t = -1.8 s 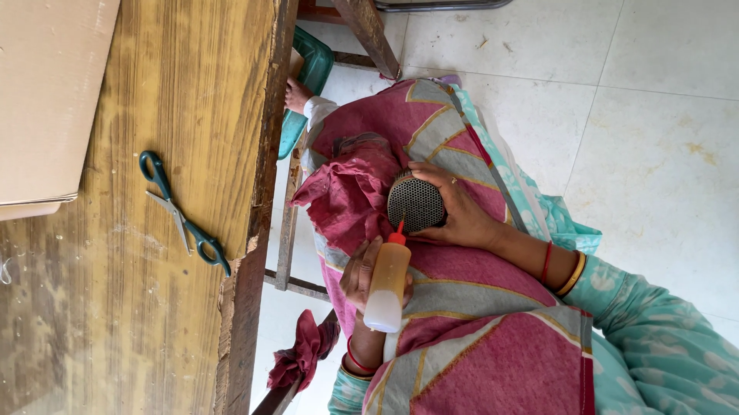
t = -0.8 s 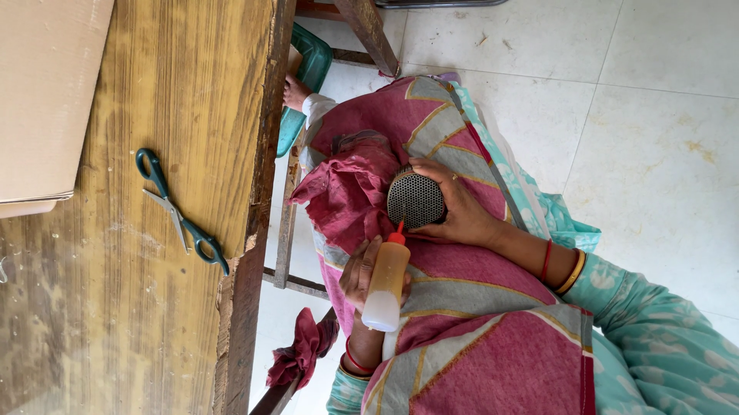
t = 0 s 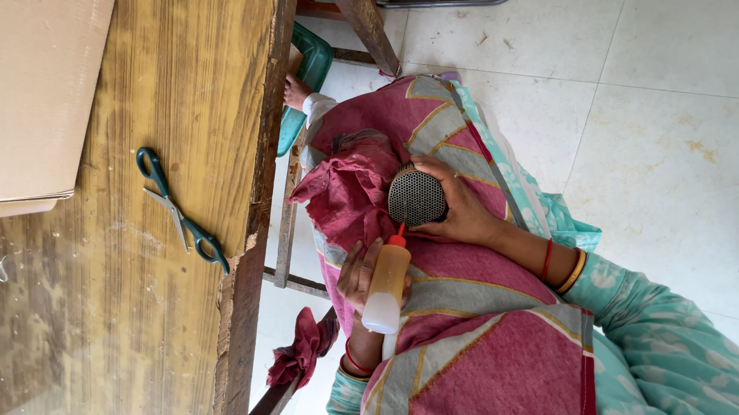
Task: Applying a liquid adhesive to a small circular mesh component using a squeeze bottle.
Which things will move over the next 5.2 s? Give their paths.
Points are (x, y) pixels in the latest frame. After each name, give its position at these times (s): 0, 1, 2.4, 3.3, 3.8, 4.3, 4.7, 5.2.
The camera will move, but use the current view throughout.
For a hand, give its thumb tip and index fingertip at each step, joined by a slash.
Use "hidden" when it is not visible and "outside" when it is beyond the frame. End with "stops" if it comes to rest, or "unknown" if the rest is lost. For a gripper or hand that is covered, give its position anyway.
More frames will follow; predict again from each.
squeeze bottle with red nozzle: (387, 284) (388, 283) (393, 281) (383, 283) (380, 264) stops
left hand: (408, 273)/(385, 250) (409, 273)/(381, 248) (413, 271)/(385, 244) (404, 271)/(380, 244) (404, 250)/(375, 226) (406, 251)/(377, 227) stops

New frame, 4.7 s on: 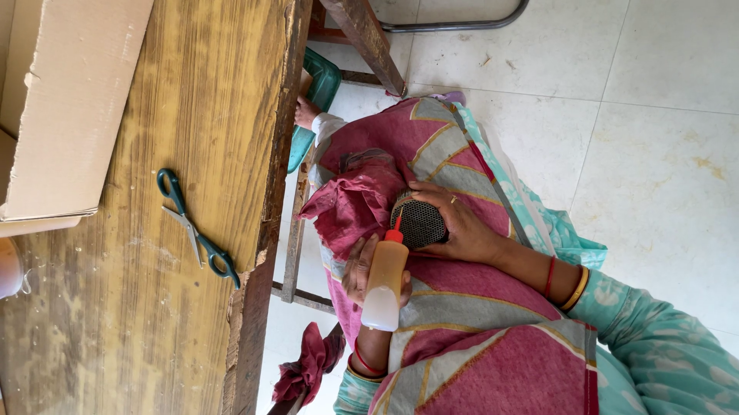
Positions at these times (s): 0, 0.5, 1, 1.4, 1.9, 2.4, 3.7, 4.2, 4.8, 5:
left hand: (408, 267)/(379, 242) (409, 270)/(382, 245) (407, 267)/(382, 243) (408, 268)/(379, 244) (408, 267)/(377, 243) (408, 272)/(382, 248) (408, 278)/(387, 255) stops

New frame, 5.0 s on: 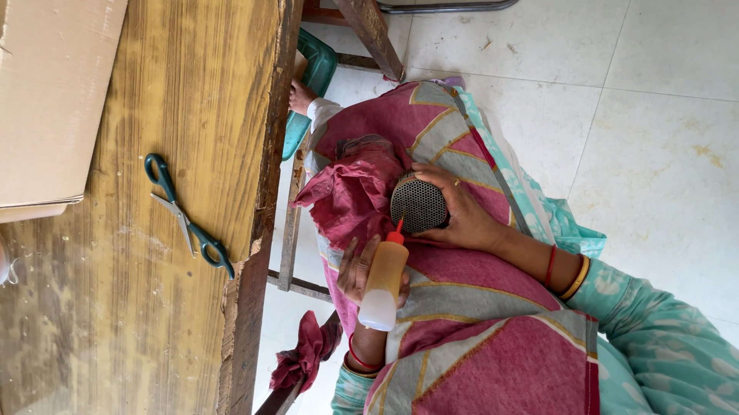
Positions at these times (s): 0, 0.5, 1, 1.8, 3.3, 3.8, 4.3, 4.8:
left hand: (405, 271)/(383, 247) (404, 272)/(381, 248) (404, 278)/(384, 252) (406, 280)/(384, 254) (407, 282)/(377, 249) (408, 282)/(377, 251) (401, 284)/(378, 253) (402, 253)/(372, 227)

